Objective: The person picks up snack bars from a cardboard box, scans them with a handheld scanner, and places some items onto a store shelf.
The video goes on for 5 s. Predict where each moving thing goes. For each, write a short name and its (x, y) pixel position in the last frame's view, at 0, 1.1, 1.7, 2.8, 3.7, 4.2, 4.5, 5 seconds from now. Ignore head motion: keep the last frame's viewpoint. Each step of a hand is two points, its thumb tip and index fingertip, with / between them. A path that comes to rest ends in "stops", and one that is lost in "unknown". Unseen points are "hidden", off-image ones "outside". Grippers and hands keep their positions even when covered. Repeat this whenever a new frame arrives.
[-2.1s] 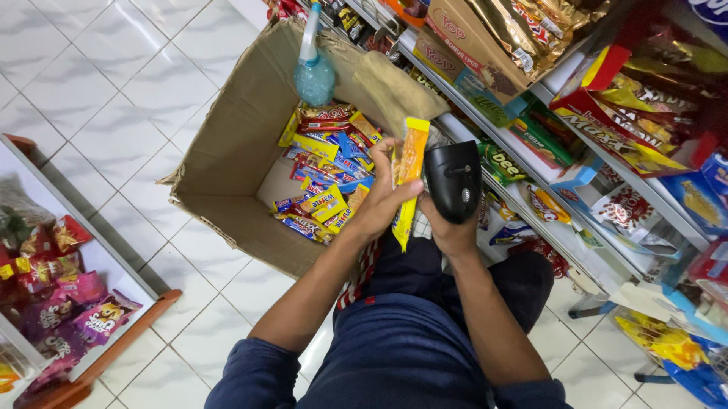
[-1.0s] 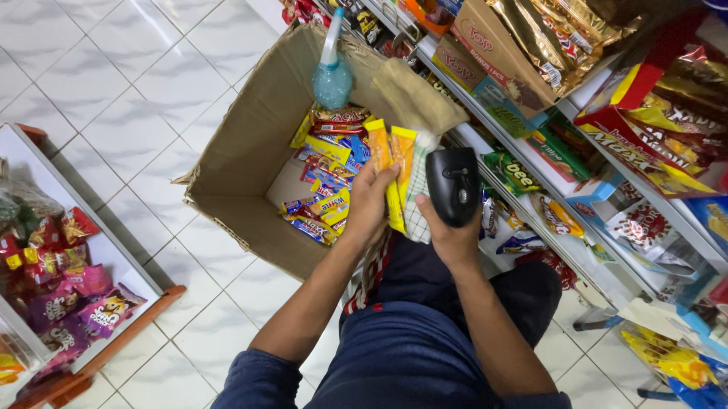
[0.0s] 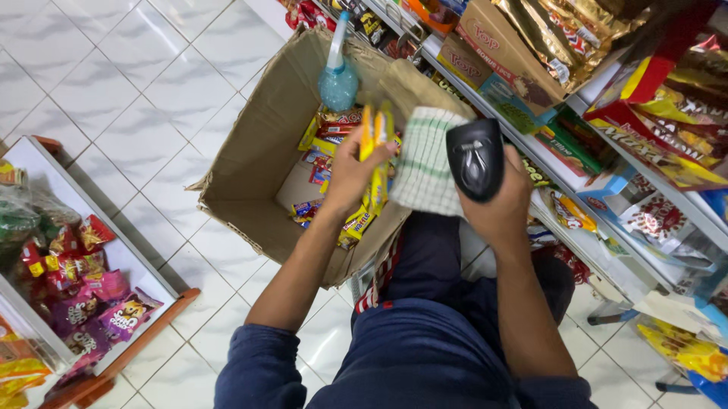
black handheld barcode scanner: (475, 159) (443, 200) (514, 199) (554, 205) (598, 213) (566, 216) (559, 218) (651, 225)
white and green checked cloth: (430, 159) (430, 155) (419, 127) stops
yellow waffle snack bar: (383, 157) (375, 158) (456, 199) (558, 163) (581, 197) (540, 182) (543, 186) (641, 208)
yellow waffle snack bar: (367, 153) (352, 148) (432, 166) (515, 151) (504, 170) (502, 177) (508, 178) (606, 168)
left hand: (394, 145)/(389, 131) (372, 142)/(376, 133) (457, 193)/(454, 175) (512, 181)/(515, 153) (515, 159)/(534, 171) (509, 186)/(522, 185) (510, 194)/(528, 186) (569, 225)/(583, 184)
right hand: (459, 176)/(474, 159) (440, 200)/(453, 186) (473, 203)/(494, 181) (524, 220)/(557, 189) (546, 204)/(576, 190) (538, 226)/(577, 197) (540, 238)/(566, 205) (600, 212)/(643, 199)

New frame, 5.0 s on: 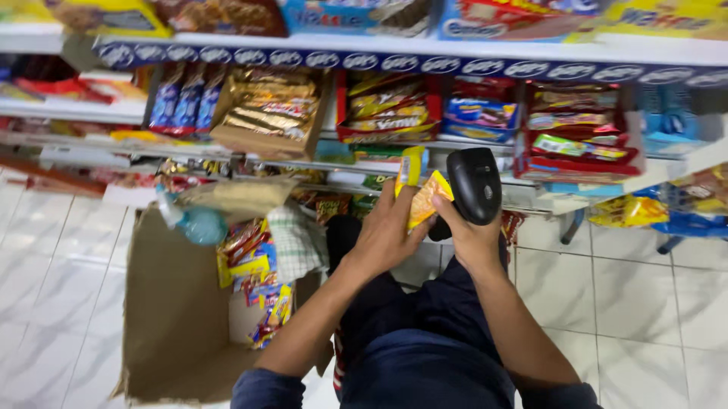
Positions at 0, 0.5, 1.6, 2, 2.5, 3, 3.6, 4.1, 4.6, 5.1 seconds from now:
black handheld barcode scanner: (474, 185) (552, 190) outside outside outside outside outside (448, 147) (258, 228) (302, 238)
yellow waffle snack bar: (428, 200) (489, 182) outside outside outside hidden hidden hidden hidden hidden
yellow waffle snack bar: (408, 176) (460, 172) outside outside outside outside outside hidden hidden hidden
left hand: (431, 223)/(416, 189) (475, 208)/(475, 188) outside outside outside outside outside (407, 186)/(398, 148) (272, 284)/(261, 272) (282, 245)/(269, 239)
right hand: (437, 202)/(456, 171) (504, 196)/(526, 174) outside outside outside outside outside (420, 173)/(417, 154) (280, 240)/(250, 224) (321, 232)/(308, 231)

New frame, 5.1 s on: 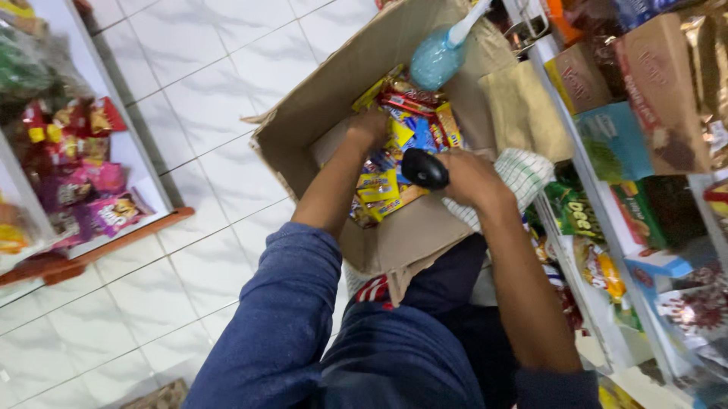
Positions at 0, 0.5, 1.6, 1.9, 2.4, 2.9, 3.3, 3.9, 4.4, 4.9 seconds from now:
black handheld barcode scanner: (425, 169) (414, 169) (414, 158) (415, 157) (440, 117) (475, 133) (490, 154) (478, 171) (507, 150) (572, 165)
yellow waffle snack bar: hidden hidden (396, 108) (388, 111) (404, 124) (430, 151) (441, 163) (438, 169) (445, 188) (487, 159)
yellow waffle snack bar: hidden hidden (380, 96) (377, 99) (390, 93) (407, 123) (418, 134) (407, 128) (434, 149) (394, 134)
left hand: (385, 133)/(382, 113) (387, 126)/(394, 115) (392, 117)/(389, 106) (384, 121)/(380, 111) (409, 113)/(399, 112) (427, 147)/(406, 108) (436, 170)/(433, 157) (432, 160)/(428, 160) (442, 197)/(438, 175) (409, 164)/(421, 155)
right hand: (443, 187)/(436, 172) (433, 182)/(422, 167) (435, 165)/(425, 156) (431, 165)/(426, 153) (424, 136)/(441, 116) (438, 153)/(453, 127) (448, 169)/(462, 148) (442, 189)/(458, 171) (465, 173)/(483, 152) (533, 154)/(562, 134)

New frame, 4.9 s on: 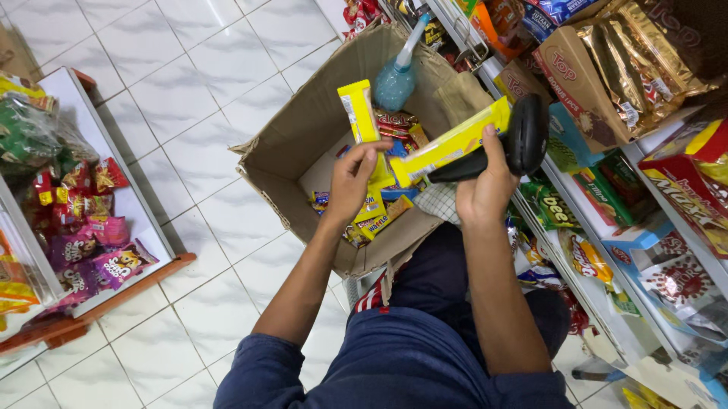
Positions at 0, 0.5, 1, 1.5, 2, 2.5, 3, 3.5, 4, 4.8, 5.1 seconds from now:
black handheld barcode scanner: (523, 136) (492, 143) (444, 154) (470, 147) (467, 153) (494, 150) (506, 144) (508, 150) (508, 156) (464, 192) (461, 189)
yellow waffle snack bar: (450, 143) (395, 130) (395, 147) (425, 144) (427, 148) (420, 158) (428, 179) (420, 184) (419, 191) (407, 184) (405, 185)
yellow waffle snack bar: (364, 131) (349, 98) (374, 100) (404, 130) (405, 138) (397, 142) (417, 148) (410, 156) (416, 159) (408, 150) (422, 157)
left hand: (381, 155)/(391, 147) (378, 140)/(377, 128) (399, 159)/(398, 121) (405, 155)/(386, 104) (416, 164)/(408, 128) (410, 168)/(405, 138) (424, 186)/(422, 148) (416, 194)/(420, 165) (423, 196)/(433, 168) (415, 184)/(423, 157) (417, 187)/(424, 158)
right hand: (488, 131)/(511, 112) (454, 144)/(478, 140) (420, 168)/(440, 145) (433, 158)/(446, 139) (431, 163)/(445, 147) (456, 158)/(468, 145) (461, 153)/(489, 134) (463, 163)/(482, 146) (464, 169)/(479, 156) (443, 219)/(456, 192) (446, 209)/(459, 179)

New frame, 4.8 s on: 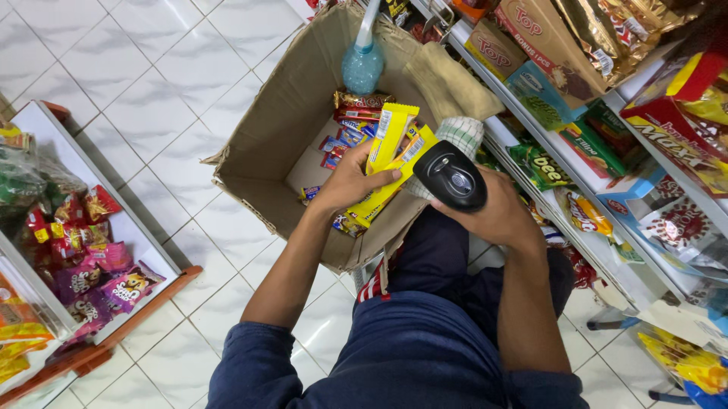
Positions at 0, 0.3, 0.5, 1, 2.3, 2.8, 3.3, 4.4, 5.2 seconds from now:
black handheld barcode scanner: (450, 176) (446, 174) (441, 174) (481, 164) (512, 200) (539, 212) (543, 202) (500, 200) (509, 178)
white and green checked cloth: (457, 139) (457, 139) (457, 139) (446, 165) (483, 183) (502, 199) (501, 188) (482, 164) (450, 184)
yellow waffle snack bar: (394, 176) (392, 178) (391, 175) (408, 160) (459, 185) (470, 183) (463, 187) (464, 143) (427, 160)
yellow waffle snack bar: (389, 142) (404, 147) (406, 149) (387, 136) (443, 168) (451, 161) (449, 154) (435, 173) (414, 165)
left hand: (402, 175)/(405, 146) (404, 178)/(407, 147) (403, 179)/(409, 149) (410, 162)/(407, 148) (460, 196)/(459, 182) (465, 182)/(470, 171) (456, 180)/(459, 152) (454, 183)/(452, 167) (441, 175)/(439, 161)
right hand: (433, 207)/(443, 177) (434, 196)/(443, 165) (439, 194)/(444, 172) (443, 174)/(462, 168) (471, 203)/(491, 183) (496, 214)/(527, 189) (496, 206)/(517, 186) (473, 205)/(508, 183) (476, 198)/(492, 170)

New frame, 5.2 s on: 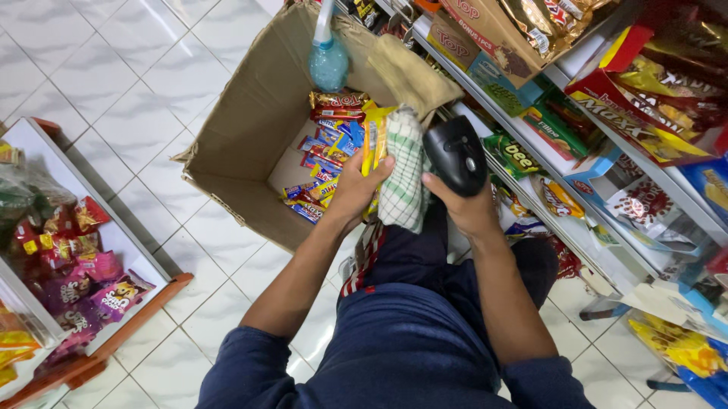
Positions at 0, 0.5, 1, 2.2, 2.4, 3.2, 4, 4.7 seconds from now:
black handheld barcode scanner: (456, 156) (451, 133) (506, 188) (528, 232) (565, 234) outside outside outside
white and green checked cloth: (404, 168) (409, 152) (405, 129) stops
yellow waffle snack bar: (380, 148) (338, 122) (460, 171) (510, 210) (534, 204) outside outside outside
yellow waffle snack bar: (369, 153) (323, 121) (431, 152) (493, 186) (511, 183) outside outside outside
left hand: (394, 161)/(394, 148) (354, 126)/(351, 117) (452, 166)/(458, 156) (495, 212)/(504, 199) (516, 208)/(528, 192) outside outside outside
right hand: (426, 179)/(440, 150) (435, 149)/(450, 129) (467, 188)/(482, 176) (518, 252)/(535, 225) (530, 234)/(553, 222) outside outside outside

